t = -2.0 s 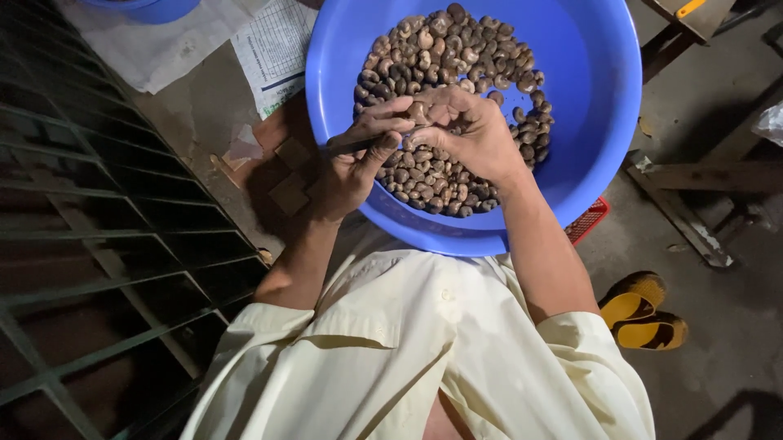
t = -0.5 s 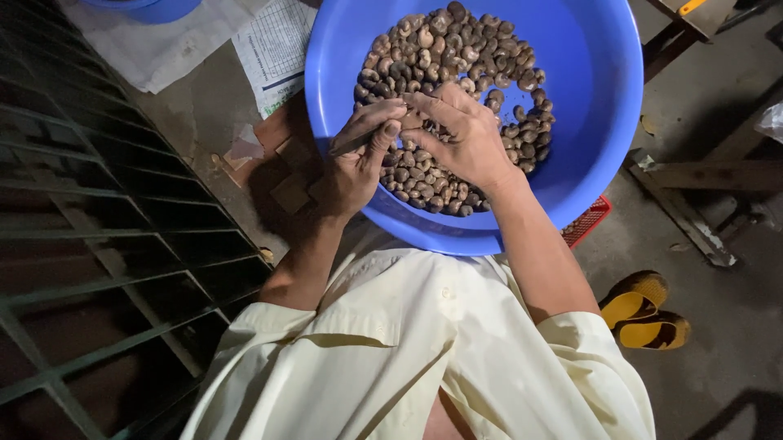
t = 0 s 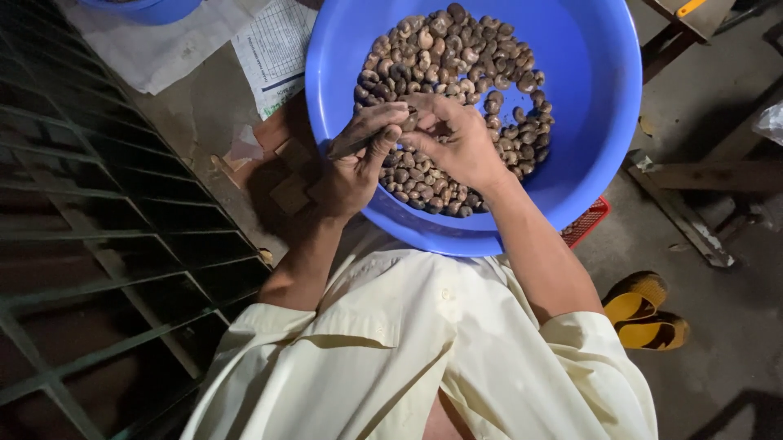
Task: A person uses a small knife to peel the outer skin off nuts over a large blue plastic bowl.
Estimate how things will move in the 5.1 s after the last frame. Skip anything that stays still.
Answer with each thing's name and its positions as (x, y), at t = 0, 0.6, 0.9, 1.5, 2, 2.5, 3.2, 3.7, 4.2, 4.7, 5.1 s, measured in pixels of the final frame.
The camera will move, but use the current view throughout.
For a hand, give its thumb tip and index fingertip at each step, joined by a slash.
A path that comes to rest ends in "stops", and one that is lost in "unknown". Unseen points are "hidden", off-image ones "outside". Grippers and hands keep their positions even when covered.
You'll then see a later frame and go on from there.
left hand: (393, 130)/(402, 113) (391, 134)/(403, 118) (385, 136)/(396, 119) (394, 137)/(405, 122) (390, 138)/(401, 121) (392, 138)/(407, 120) (402, 131)/(416, 118) (401, 130)/(417, 118) (399, 131)/(413, 119) (394, 131)/(407, 112) (397, 136)/(412, 117)
right hand: (403, 134)/(411, 100) (408, 135)/(409, 97) (415, 130)/(413, 94) (413, 132)/(407, 92) (412, 136)/(406, 95) (465, 118)/(471, 83) (541, 293)/(545, 296) (590, 134)/(599, 116) (443, 134)/(454, 136) (427, 111)/(414, 87) (420, 125)/(406, 92)

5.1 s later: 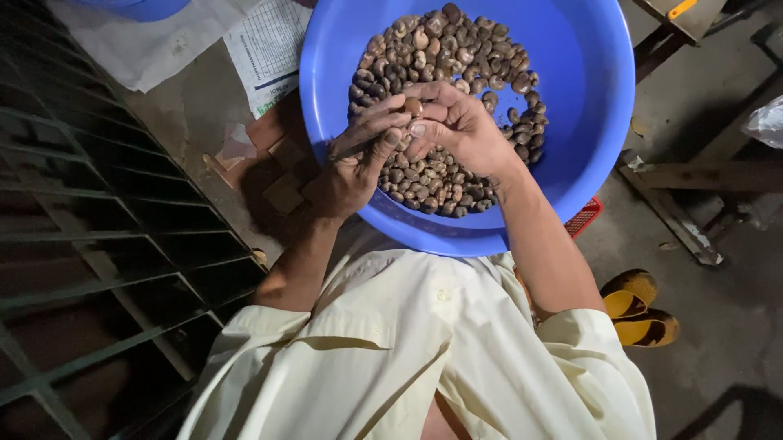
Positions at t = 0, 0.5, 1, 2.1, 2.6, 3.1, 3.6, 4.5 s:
left hand: (393, 136)/(408, 117) (395, 132)/(406, 118) (395, 130)/(406, 116) (400, 131)/(407, 117) (399, 129)/(408, 116) (385, 129)/(393, 110) (392, 133)/(401, 117) (400, 139)/(407, 119)
right hand: (415, 126)/(402, 91) (406, 140)/(406, 96) (401, 137)/(408, 107) (397, 132)/(405, 100) (399, 132)/(402, 107) (402, 136)/(392, 105) (412, 119)/(399, 99) (426, 117)/(403, 100)

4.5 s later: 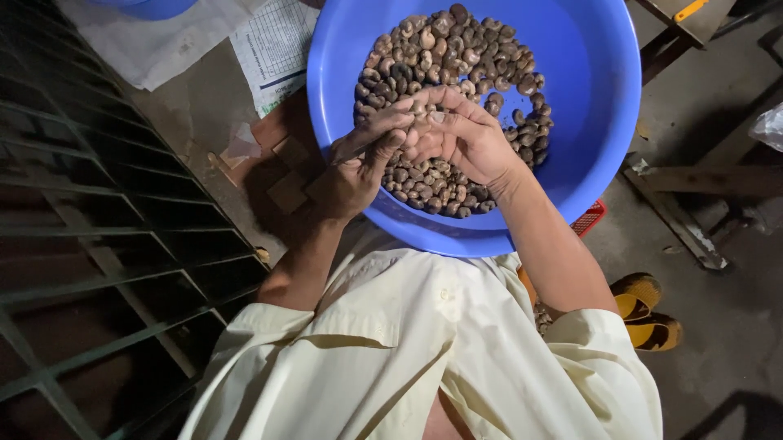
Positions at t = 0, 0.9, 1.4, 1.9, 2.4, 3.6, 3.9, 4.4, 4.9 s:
brown cashew nut: (421, 111) (422, 116) (574, 249) hidden hidden hidden hidden hidden hidden
brown cashew nut: hidden hidden hidden hidden hidden (417, 109) (416, 112) (412, 123) (409, 124)
right hand: (431, 117)/(409, 99) (426, 125)/(412, 113) (577, 252)/(579, 253) (550, 289)/(561, 290) (462, 169)/(465, 152) (422, 123)/(410, 89) (419, 129)/(410, 96) (409, 140)/(412, 101) (404, 140)/(416, 118)

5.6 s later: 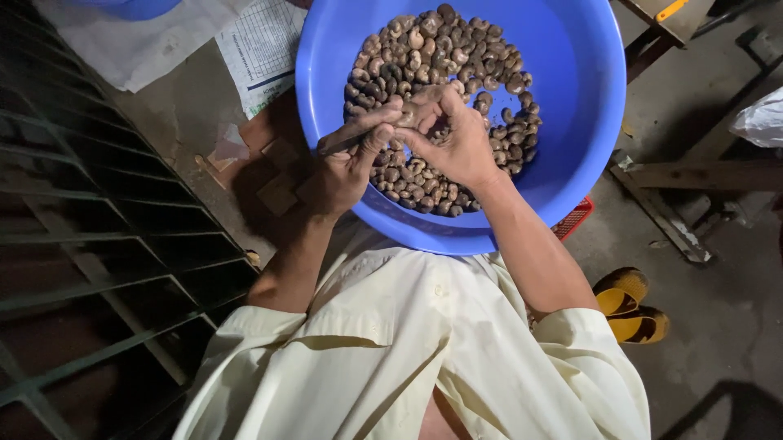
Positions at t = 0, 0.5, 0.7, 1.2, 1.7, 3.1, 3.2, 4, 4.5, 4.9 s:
small dark knife: (347, 142) (355, 142) (361, 140) (362, 141) (357, 136) (343, 141) (345, 142) (358, 140) (364, 143) (344, 138)
brown cashew nut: (406, 116) (410, 114) (412, 113) (425, 112) (417, 104) (404, 111) (405, 113) hidden hidden hidden
left hand: (395, 127)/(403, 112) (401, 124)/(408, 114) (398, 118)/(408, 107) (397, 123)/(407, 107) (394, 118)/(402, 108) (384, 125)/(391, 103) (383, 125)/(390, 102) (398, 130)/(410, 117) (402, 132)/(414, 121) (371, 125)/(385, 101)
right hand: (396, 131)/(415, 101) (403, 132)/(423, 105) (407, 131)/(421, 101) (420, 128)/(416, 116) (416, 122)/(409, 97) (412, 124)/(398, 98) (411, 128)/(401, 97) (546, 284)/(539, 287) (556, 284)/(554, 290) (510, 147)/(506, 136)

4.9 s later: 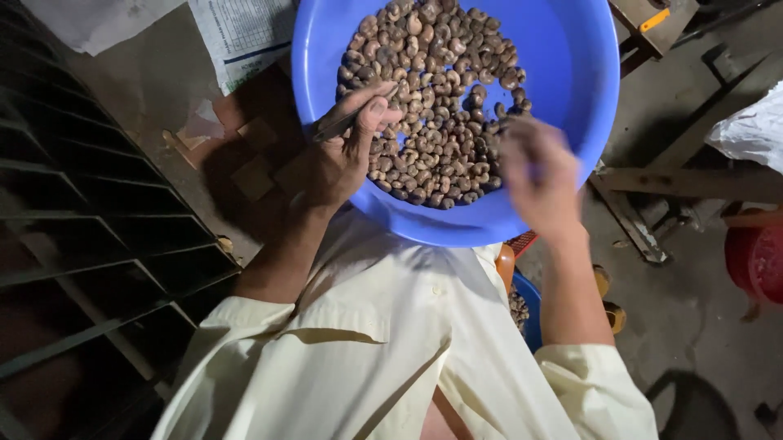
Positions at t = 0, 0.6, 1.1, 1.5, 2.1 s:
left hand: (374, 111)/(389, 85) (383, 105)/(399, 89) (388, 107)/(404, 86) (387, 108)/(401, 88) (387, 118)/(402, 101)
right hand: (509, 143)/(506, 132) (382, 133)/(386, 121) (413, 98)/(395, 77) (412, 94)/(397, 72) (407, 110)/(398, 80)

